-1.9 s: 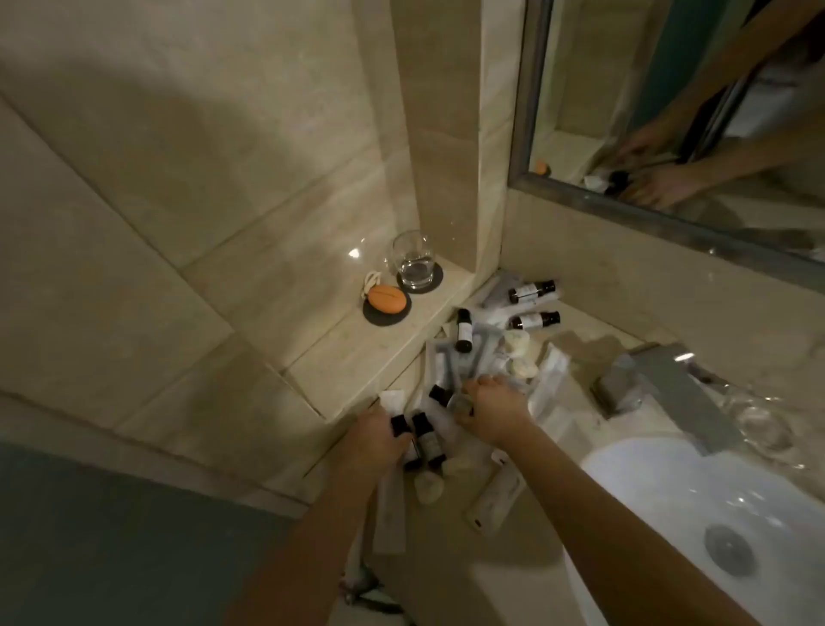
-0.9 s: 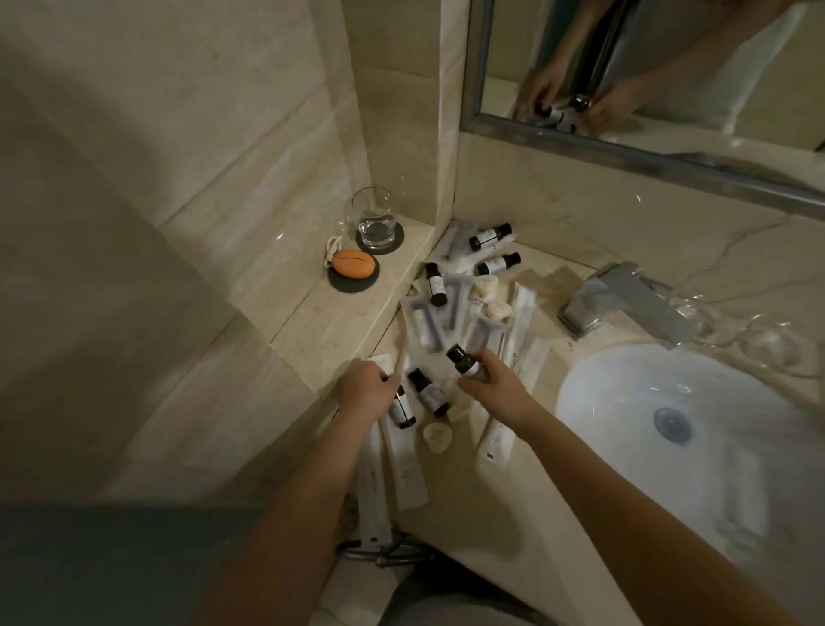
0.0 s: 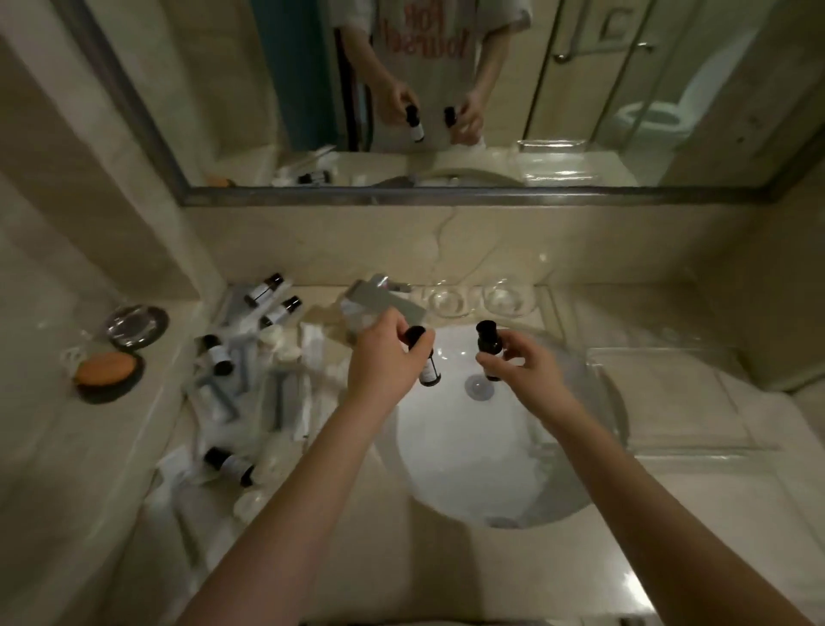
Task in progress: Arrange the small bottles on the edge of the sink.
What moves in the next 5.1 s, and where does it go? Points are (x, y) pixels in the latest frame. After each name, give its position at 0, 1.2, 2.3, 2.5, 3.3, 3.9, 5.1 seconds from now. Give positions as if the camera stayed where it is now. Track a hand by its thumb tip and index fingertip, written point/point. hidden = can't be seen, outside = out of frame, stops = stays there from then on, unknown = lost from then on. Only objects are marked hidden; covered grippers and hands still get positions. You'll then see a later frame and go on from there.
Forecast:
small dark bottle with white label: (423, 358) (600, 266) (596, 266) (598, 263) (660, 254) (680, 251) (672, 253)
small dark bottle with white label: (490, 348) (629, 268) (636, 265) (637, 263) (703, 251) (704, 250) (697, 255)
left hand: (429, 328)/(407, 335) (611, 258)/(588, 261) (605, 254)/(589, 255) (603, 256)/(597, 254) (656, 247)/(653, 255) (682, 241)/(673, 251) (635, 273)/(610, 254)
right hand: (478, 356)/(479, 344) (618, 277)/(618, 265) (637, 259)/(622, 249) (631, 259)/(627, 253) (700, 251)/(698, 244) (700, 251)/(696, 248) (674, 287)/(679, 268)

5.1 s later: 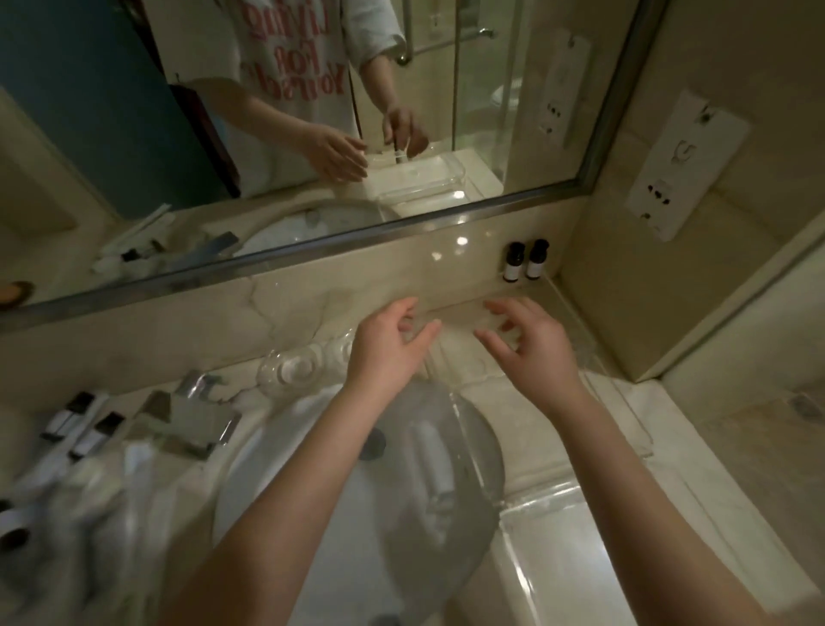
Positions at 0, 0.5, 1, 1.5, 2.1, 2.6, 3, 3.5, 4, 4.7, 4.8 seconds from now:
small dark bottle with white label: hidden outside outside outside outside outside outside (281, 440) (432, 328) (456, 303) (456, 302)
small dark bottle with white label: (10, 527) (10, 527) (10, 527) (10, 527) outside outside (142, 460) (386, 401) (492, 332) (488, 302) (489, 301)
left hand: (437, 321)/(415, 300) (212, 487)/(206, 466) outside outside outside outside (73, 524)/(65, 527) (321, 403)/(316, 406) (436, 328)/(430, 316) (460, 313)/(450, 286) (461, 302)/(447, 278)
right hand: (478, 330)/(483, 304) (259, 485)/(260, 458) (53, 597)/(58, 579) outside/(6, 566) outside outside (113, 480)/(112, 468) (369, 405)/(371, 397) (485, 329)/(490, 316) (484, 306)/(494, 277) (486, 300)/(492, 274)

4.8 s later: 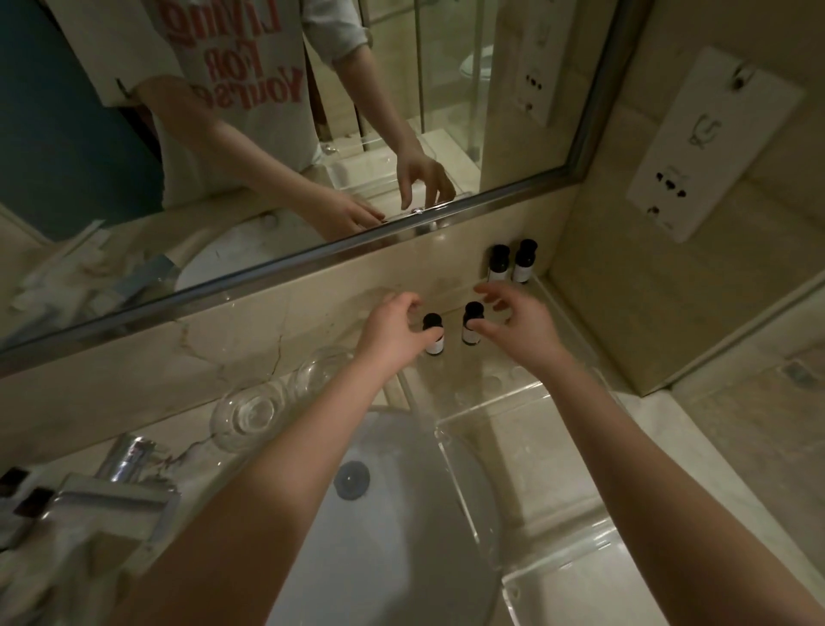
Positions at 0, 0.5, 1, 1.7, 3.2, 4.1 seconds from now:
small dark bottle with white label: (433, 334) (434, 331) (445, 287) stops
small dark bottle with white label: (473, 323) (473, 320) (476, 275) (474, 279) (475, 272) (475, 272)
left hand: (439, 326)/(422, 296) (437, 321)/(434, 311) (446, 279)/(439, 287) (453, 274)/(448, 279) (225, 501)/(212, 464) outside
right hand: (470, 321)/(474, 288) (474, 310)/(468, 297) (476, 265)/(469, 256) (477, 269)/(469, 264) (306, 513)/(312, 472) outside

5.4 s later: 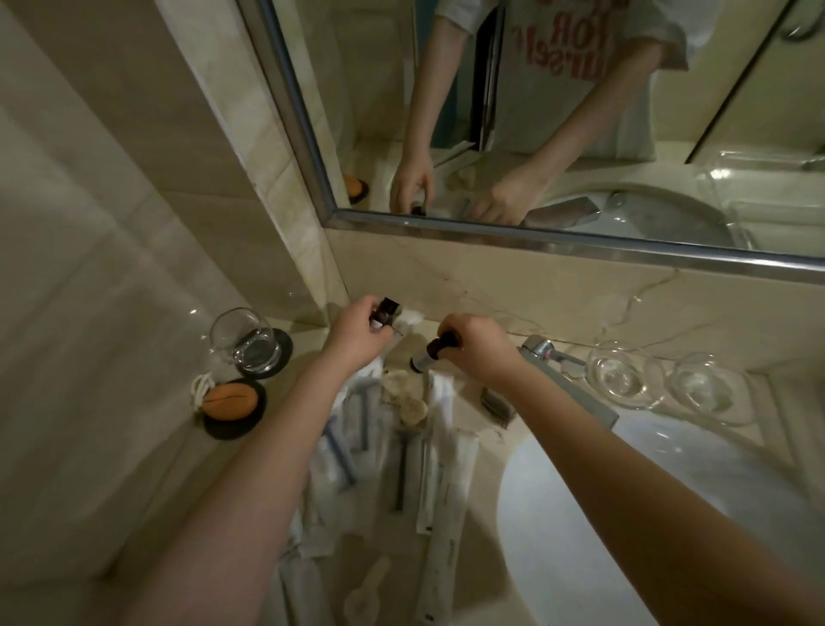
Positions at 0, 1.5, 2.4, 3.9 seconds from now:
small dark bottle with white label: (383, 315) outside outside outside
small dark bottle with white label: (433, 352) outside outside outside
left hand: (390, 327)/(384, 304) outside outside outside
right hand: (442, 348)/(443, 336) outside outside outside

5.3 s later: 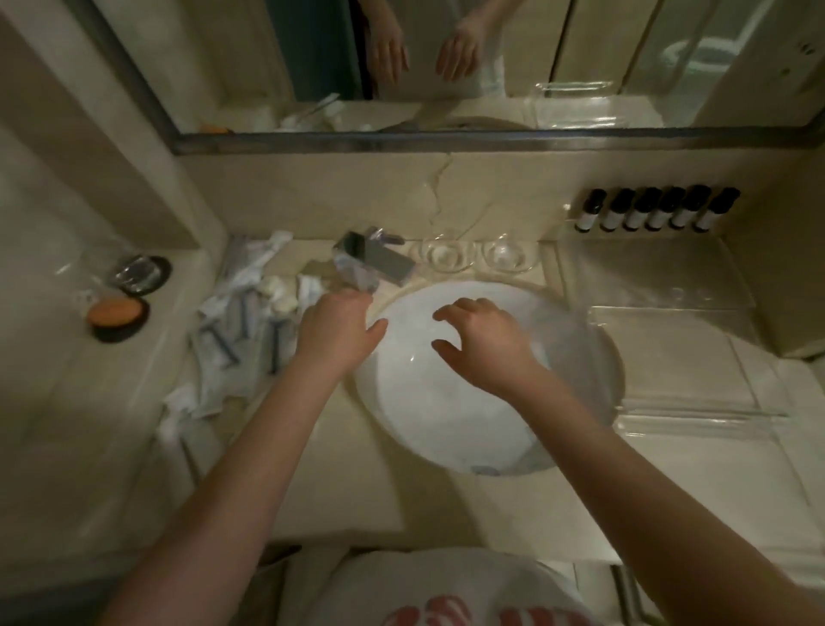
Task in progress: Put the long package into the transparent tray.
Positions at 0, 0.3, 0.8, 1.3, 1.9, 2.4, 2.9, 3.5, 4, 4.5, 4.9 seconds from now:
long white package: hidden (302, 378) (307, 367) (321, 348) (206, 351) (191, 328) (218, 327) (383, 299) (516, 295) (558, 309) (593, 285)
long white package: (307, 299) (307, 299) (307, 299) (307, 299) (307, 299) (296, 317) (322, 320) (474, 343) (590, 345) (651, 329) (700, 330)
left hand: (385, 316)/(369, 301) (276, 383)/(258, 372) (260, 411)/(239, 401) (263, 361)/(254, 356) (200, 318)/(214, 324) (182, 300)/(195, 307) (215, 292)/(229, 300) (420, 301)/(398, 277) (533, 312)/(525, 285) (581, 311)/(566, 306) (609, 292)/(593, 290)
right hand: (433, 336)/(433, 308) (333, 389)/(334, 362) (288, 390)/(322, 367) (316, 363)/(323, 371) (294, 351)/(312, 344) (297, 340)/(317, 317) (337, 344)/(336, 336) (493, 374)/(485, 372) (598, 366)/(583, 368) (669, 332)/(671, 335) (744, 329)/(750, 333)

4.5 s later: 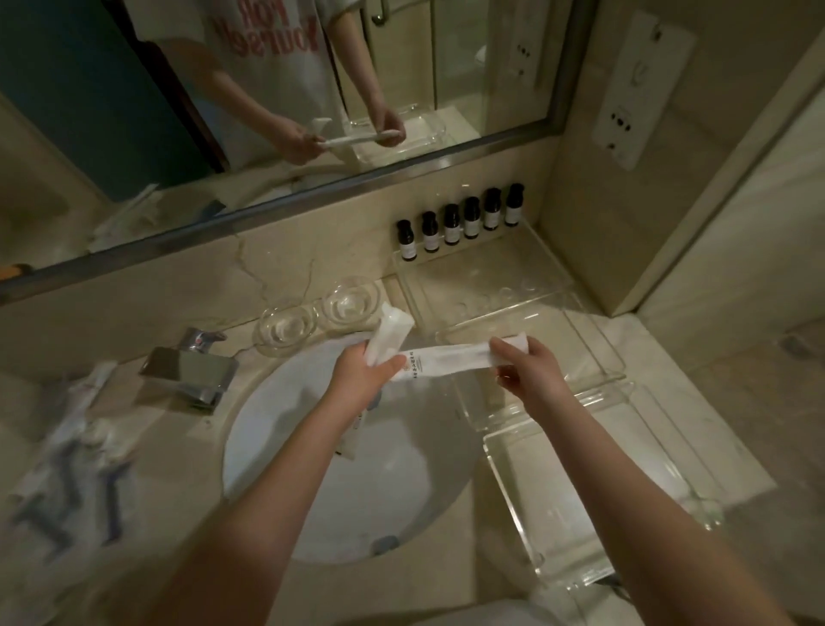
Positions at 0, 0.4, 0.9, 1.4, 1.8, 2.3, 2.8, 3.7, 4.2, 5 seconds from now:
long white package: (378, 361) (407, 324) (401, 320) (401, 318) (408, 291) (473, 345) (429, 311) (527, 331) (526, 354) (521, 344)
long white package: (458, 358) (523, 327) (507, 334) (505, 326) (524, 304) stops
left hand: (401, 355)/(392, 351) (427, 323)/(418, 323) (423, 318)/(416, 320) (423, 315)/(419, 318) (399, 258)/(424, 270) (437, 345)/(445, 318) (430, 313)/(439, 313) (478, 362)/(473, 339) (472, 378)/(478, 356) (475, 373)/(474, 345)
right hand: (491, 344)/(497, 343) (559, 312)/(570, 310) (530, 318)/(572, 307) (505, 353)/(502, 333) (447, 339)/(443, 339) (476, 341)/(480, 357) (475, 304)/(466, 309) (564, 314)/(569, 318) (558, 340)/(572, 322) (539, 362)/(539, 328)

